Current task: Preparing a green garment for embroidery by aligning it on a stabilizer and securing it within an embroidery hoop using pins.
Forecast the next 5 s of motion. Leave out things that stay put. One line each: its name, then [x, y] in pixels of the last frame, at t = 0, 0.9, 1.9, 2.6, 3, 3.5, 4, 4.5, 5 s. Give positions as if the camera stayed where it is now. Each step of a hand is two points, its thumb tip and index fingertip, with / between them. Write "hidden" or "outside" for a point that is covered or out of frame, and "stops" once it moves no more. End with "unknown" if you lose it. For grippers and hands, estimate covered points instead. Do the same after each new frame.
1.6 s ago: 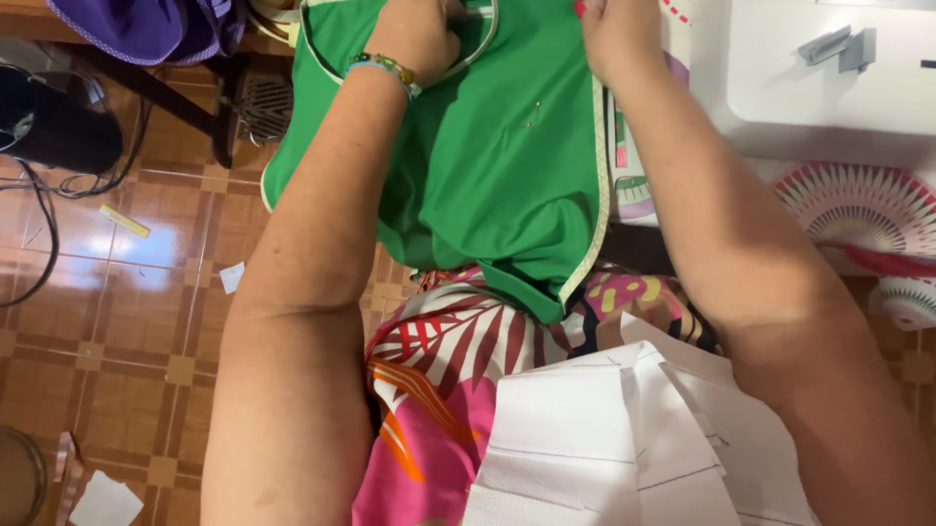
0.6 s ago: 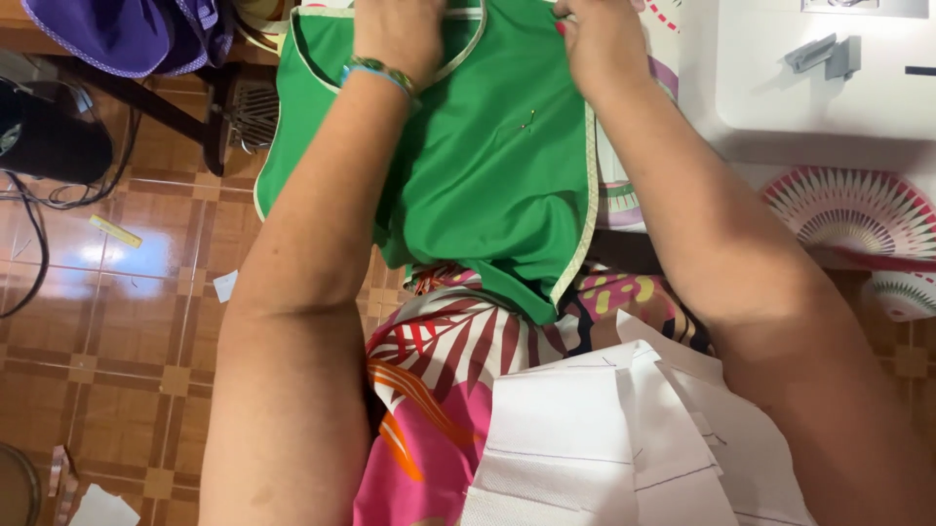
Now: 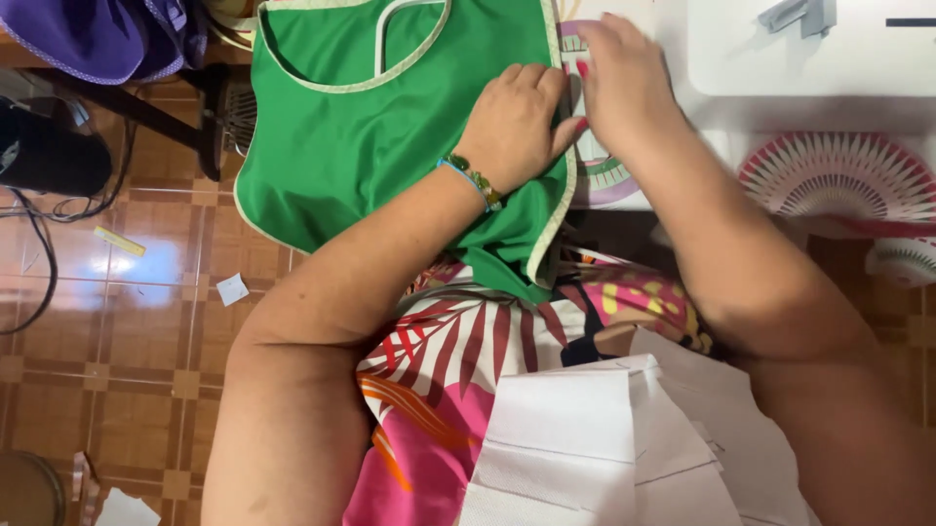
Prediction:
green garment with cream trim: [412, 139] [417, 124] [425, 133] [443, 145] [449, 134] [453, 138] [445, 141] [445, 139] [446, 125]
white embroidery hoop: [383, 32] [566, 53] [617, 102] [642, 79] [642, 79] [642, 79] [642, 79] [634, 82] [645, 70]
left hand: [586, 124]/[558, 92] [573, 112]/outside [577, 101]/[590, 58] [352, 58]/[311, 17] [333, 30]/outside [429, 97]/[427, 58] [414, 93]/[428, 68] [417, 84]/[428, 55] [419, 45]/[435, 20]
right hand: [597, 66]/[576, 25] [606, 84]/[600, 60] [610, 148]/[599, 113] [619, 183]/[580, 162] [620, 168]/[585, 122] [642, 155]/[615, 127] [616, 144]/[620, 139] [581, 190]/[560, 172] [576, 172]/[596, 159]

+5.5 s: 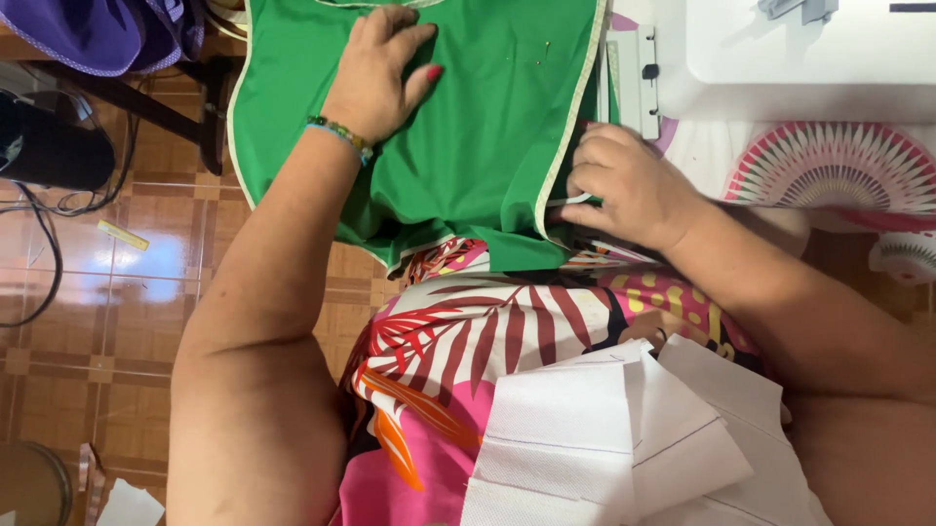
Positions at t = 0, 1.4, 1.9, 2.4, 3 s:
white embroidery hoop: [632, 80] [631, 59] stops
left hand: [438, 69]/[430, 23] [442, 58]/[426, 1] [442, 61]/[425, 3] [443, 62]/outside [441, 68]/[434, 5]
right hand: [557, 220]/[577, 194] [570, 166]/[560, 168] [562, 171]/[591, 190] [572, 150]/[554, 153] [617, 156]/[602, 153]

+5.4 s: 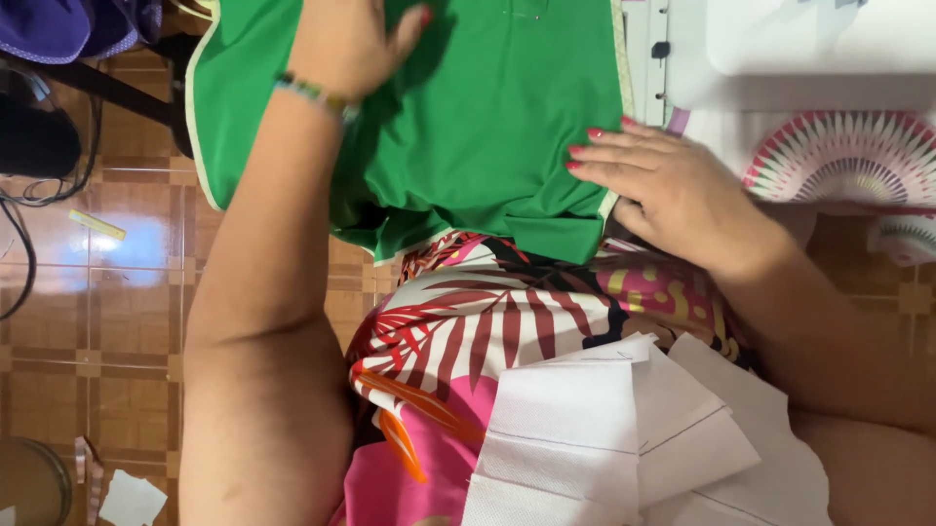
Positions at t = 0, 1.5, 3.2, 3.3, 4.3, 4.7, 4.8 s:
white pieced stabilizer strip: [636, 435] [636, 435] [636, 435] [636, 435] [636, 435] [667, 455] [678, 453]
left hand: [425, 40]/[405, 7] [375, 189]/[371, 197] unknown
right hand: [620, 196]/[572, 170] [638, 180]/[617, 189] [529, 14]/outside stops

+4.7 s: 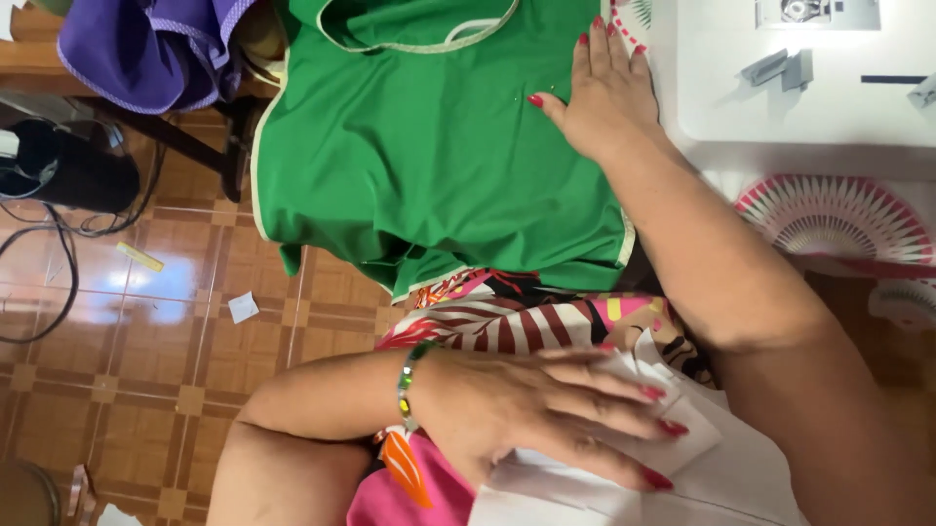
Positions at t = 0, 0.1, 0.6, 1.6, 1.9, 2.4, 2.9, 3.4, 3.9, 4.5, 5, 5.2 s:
green garment with cream trim: [446, 139] [446, 139] [446, 139] [446, 139] [446, 139] [446, 139] [446, 139] [446, 139] [449, 161] [442, 163] [428, 167] [424, 169]
white pieced stabilizer strip: [643, 450] [654, 451] [516, 287] [426, 309] [482, 316] [555, 277] [510, 349] [513, 342] [515, 325] [526, 302] [496, 298] [494, 297]
left hand: [545, 501]/[634, 483] [564, 480]/[635, 494] [408, 189]/[404, 117] [129, 264]/[95, 283] [300, 306]/[286, 267] [508, 284]/[499, 272] [420, 340]/[418, 333] [430, 298]/[426, 291] [405, 259]/[402, 266] [354, 275]/[355, 274] [327, 255]/[321, 256] [324, 234]/[312, 229]
right hand: [537, 89]/[586, 35] [539, 88]/[588, 33] [571, 83]/[530, 111] [673, 322]/[660, 315] [635, 275]/[619, 279] [609, 250]/[597, 230] [626, 327]/[596, 305] [617, 330]/[599, 317] [619, 335]/[595, 310] [622, 306]/[598, 273] [617, 319]/[609, 289] [634, 303]/[617, 289]

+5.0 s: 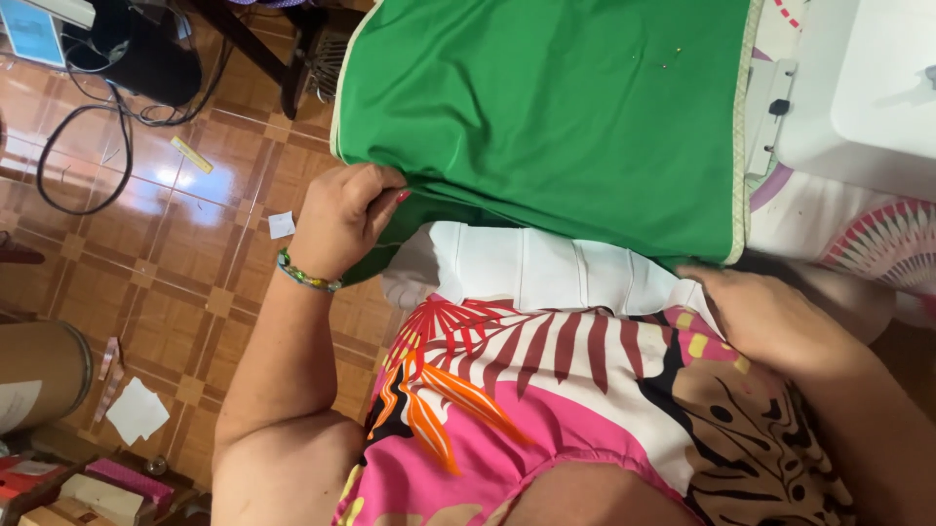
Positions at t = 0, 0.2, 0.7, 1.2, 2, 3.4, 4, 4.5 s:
green garment with cream trim: [541, 114] [532, 117] [539, 91] [558, 95] [554, 92] [600, 78] [613, 57] [640, 22]
white pieced stabilizer strip: [548, 270] [544, 269] [598, 264] [607, 254] [612, 253] [590, 243] [588, 247] [598, 245]
left hand: [403, 189]/[397, 188] [407, 165]/[397, 158] [422, 50]/[381, 17] [438, 52]/[428, 39] [402, 201]/[418, 184] [522, 47]/outside [515, 80]/outside [551, 160]/[595, 59]
right hand: [681, 319]/[676, 286] [701, 306]/[683, 288] [826, 263]/[814, 228] [781, 256]/[779, 183] [784, 257]/[769, 186] [738, 312]/[703, 287] [736, 300]/[694, 284] [725, 298]/[685, 281]

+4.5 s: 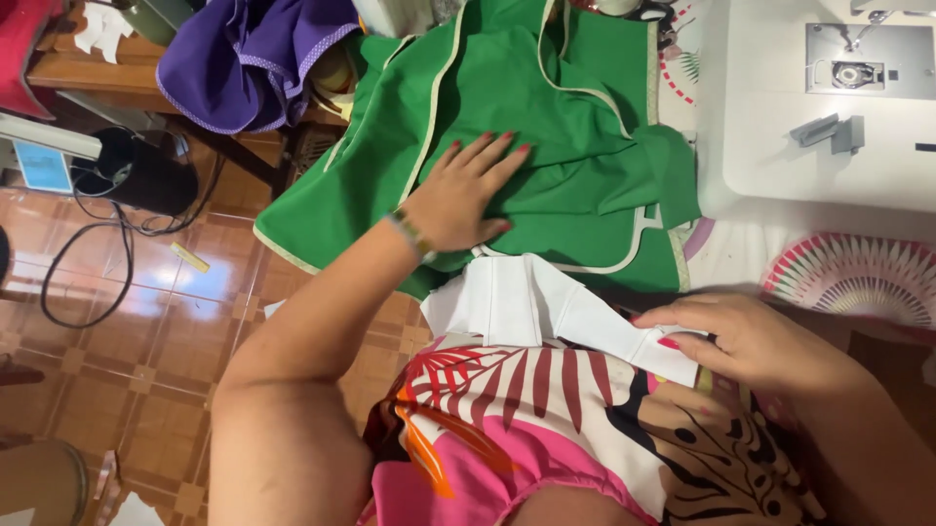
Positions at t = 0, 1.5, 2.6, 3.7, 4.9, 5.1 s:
green garment with cream trim: [529, 134] [490, 111] [501, 111] [501, 111] [501, 111] [521, 90]
white pieced stabilizer strip: [556, 304] [509, 251] [525, 228] [461, 159] [501, 160] [507, 145]
left hand: [503, 233]/[524, 148] [425, 27]/outside [469, 261]/[478, 251] [354, 147]/[337, 123] [498, 135]/[481, 134] [497, 116]/[480, 114]
right hand: [676, 338]/[639, 327] [588, 163]/[601, 176] [622, 124]/[606, 115] [623, 118]/[623, 126] [621, 128]/[617, 141] [625, 110]/[631, 124]

